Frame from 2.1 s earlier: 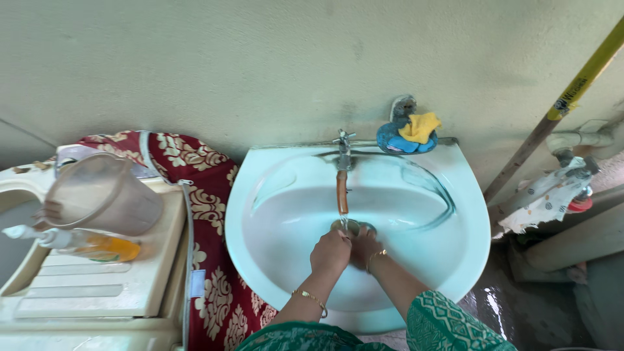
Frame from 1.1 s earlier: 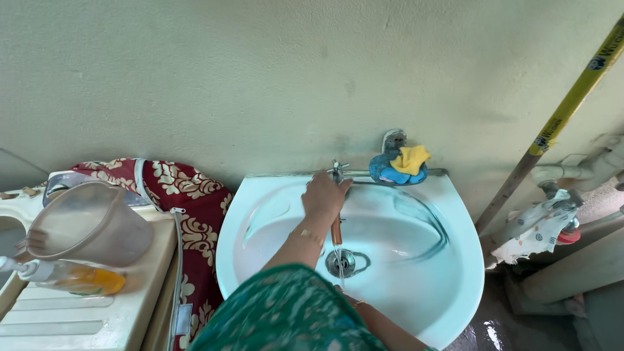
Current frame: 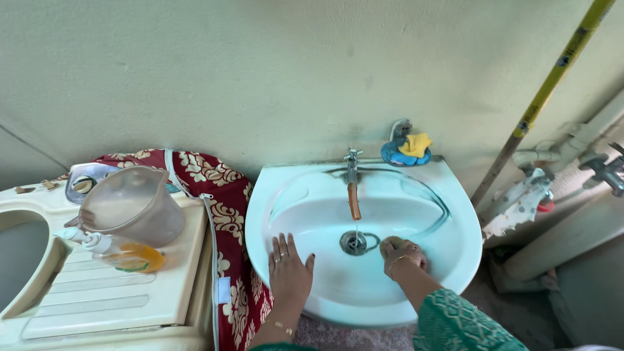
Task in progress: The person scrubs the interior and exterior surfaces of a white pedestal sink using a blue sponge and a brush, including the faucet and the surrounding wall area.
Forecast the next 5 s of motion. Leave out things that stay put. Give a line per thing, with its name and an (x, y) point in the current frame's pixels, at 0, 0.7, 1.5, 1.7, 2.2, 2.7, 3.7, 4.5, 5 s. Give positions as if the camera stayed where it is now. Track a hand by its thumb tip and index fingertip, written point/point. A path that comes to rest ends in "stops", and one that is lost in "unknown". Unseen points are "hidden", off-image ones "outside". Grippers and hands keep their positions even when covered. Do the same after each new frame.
oval scrub brush with blue bristles: (403, 253) (385, 250) (317, 265) (290, 235) (296, 178) (316, 179) (321, 175) (307, 183) (313, 174)
left hand: (312, 259)/(289, 236) (300, 250)/(280, 239) (299, 240)/(271, 228) (290, 241)/(266, 228) (290, 239)/(264, 228) (288, 244)/(265, 229) (270, 226)/(248, 213) (271, 221)/(243, 207) (270, 223)/(248, 209)
right hand: (381, 273)/(379, 242) (376, 273)/(369, 245) (309, 280)/(307, 252) (290, 253)/(280, 228) (292, 197)/(282, 175) (309, 194)/(303, 169) (309, 189)/(311, 168) (301, 204)/(300, 179) (301, 192)/(303, 166)

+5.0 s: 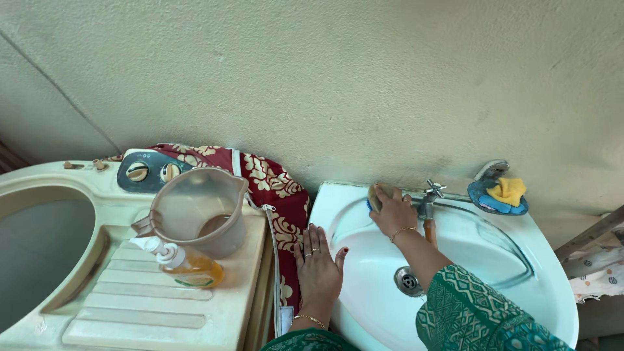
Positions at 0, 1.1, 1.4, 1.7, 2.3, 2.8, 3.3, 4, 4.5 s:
oval scrub brush with blue bristles: (386, 199) (377, 203) (348, 218) (353, 212) (365, 203) (398, 200) (385, 198) (404, 245) (547, 243)
left hand: (344, 248)/(318, 228) (343, 246)/(317, 227) (344, 245)/(318, 226) (345, 246)/(320, 227) (345, 245)/(320, 226) (343, 244)/(319, 226) (340, 242)/(317, 226) (334, 238)/(313, 220) (332, 240)/(313, 221)
right hand: (371, 216)/(376, 188) (359, 223)/(363, 200) (344, 240)/(337, 212) (346, 228)/(340, 201) (348, 211)/(350, 189) (377, 205)/(378, 183) (373, 206)/(353, 192) (404, 274)/(398, 236) (530, 256)/(547, 233)

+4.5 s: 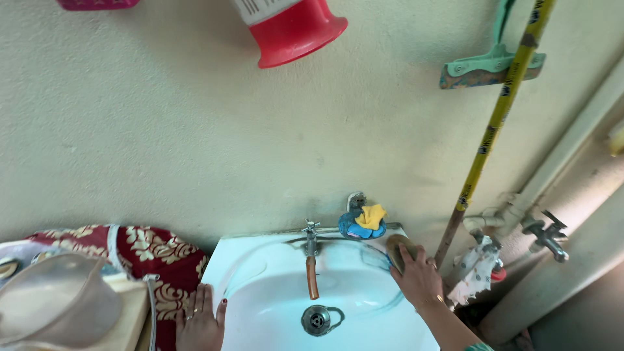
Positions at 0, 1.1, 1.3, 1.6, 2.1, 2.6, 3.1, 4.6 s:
oval scrub brush with blue bristles: (403, 254) (337, 252) (369, 248) (347, 251) (367, 248) (377, 247) (355, 242) (353, 243)
right hand: (392, 270)/(402, 247) (332, 273)/(335, 246) (355, 259)/(366, 237) (343, 269)/(348, 240) (354, 263)/(360, 236) (377, 267)/(377, 243) (361, 257)/(351, 235) (352, 257)/(345, 234)

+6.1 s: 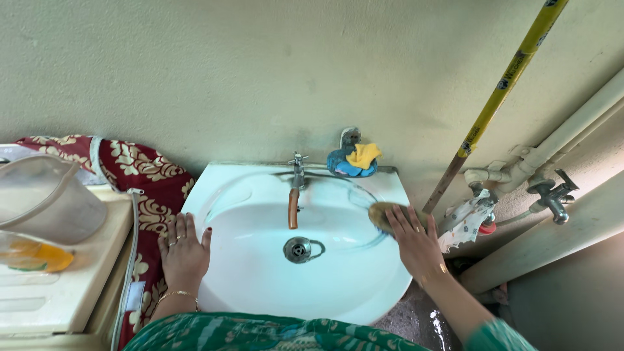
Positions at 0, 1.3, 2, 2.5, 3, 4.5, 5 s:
oval scrub brush with blue bristles: (395, 218) (288, 298) (245, 303) (221, 307) (250, 305) (256, 239) (276, 235)
left hand: (208, 230)/(187, 215) (232, 303)/(226, 268) (225, 310)/(227, 273) (209, 298)/(206, 266) (214, 266)/(198, 246) (237, 258)/(225, 228) (239, 250)/(224, 223)
right hand: (403, 237)/(392, 211) (277, 313)/(287, 285) (233, 326)/(248, 287) (227, 339)/(218, 300) (257, 330)/(254, 293) (264, 261)/(251, 237) (282, 258)/(263, 236)

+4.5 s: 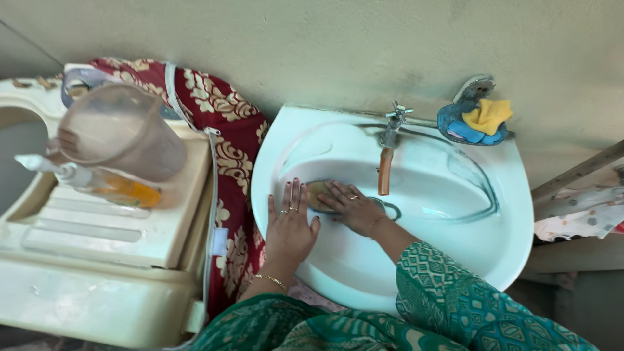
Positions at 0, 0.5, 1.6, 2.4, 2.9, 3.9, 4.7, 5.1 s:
oval scrub brush with blue bristles: (328, 197) (351, 196) (386, 246) (339, 216) (372, 246) (353, 208) (361, 238) (350, 193)
left hand: (316, 220)/(304, 185) (319, 211)/(303, 180) (319, 207)/(301, 181) stops
right hand: (335, 221)/(323, 195) (355, 221)/(336, 195) (395, 254)/(372, 238) (348, 224)/(331, 213) (381, 263)/(354, 241) (366, 220)/(339, 206) (372, 250)/(352, 235) (358, 206)/(335, 197)

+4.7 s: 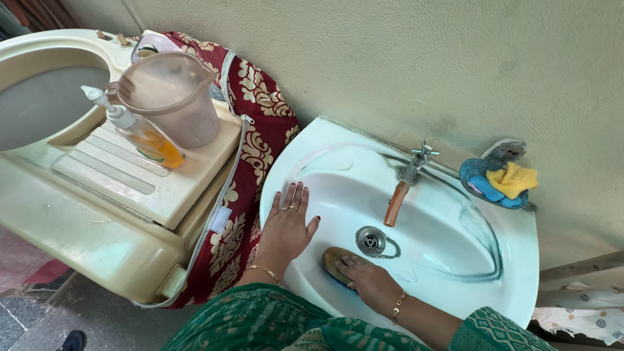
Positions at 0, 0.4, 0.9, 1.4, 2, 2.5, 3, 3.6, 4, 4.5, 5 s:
oval scrub brush with blue bristles: (348, 267) (352, 219) (377, 233) (367, 276) (378, 285) (393, 284) (381, 258) (379, 270) (354, 241) (399, 253) (345, 214)
right hand: (355, 283)/(340, 262) (355, 234)/(335, 218) (378, 247)/(363, 230) (375, 291)/(351, 270) (381, 299)/(361, 279) (383, 291)/(372, 278) (387, 268)/(369, 258) (381, 283)/(364, 264) (363, 264)/(337, 239) (409, 265)/(384, 249) (358, 232)/(336, 216)

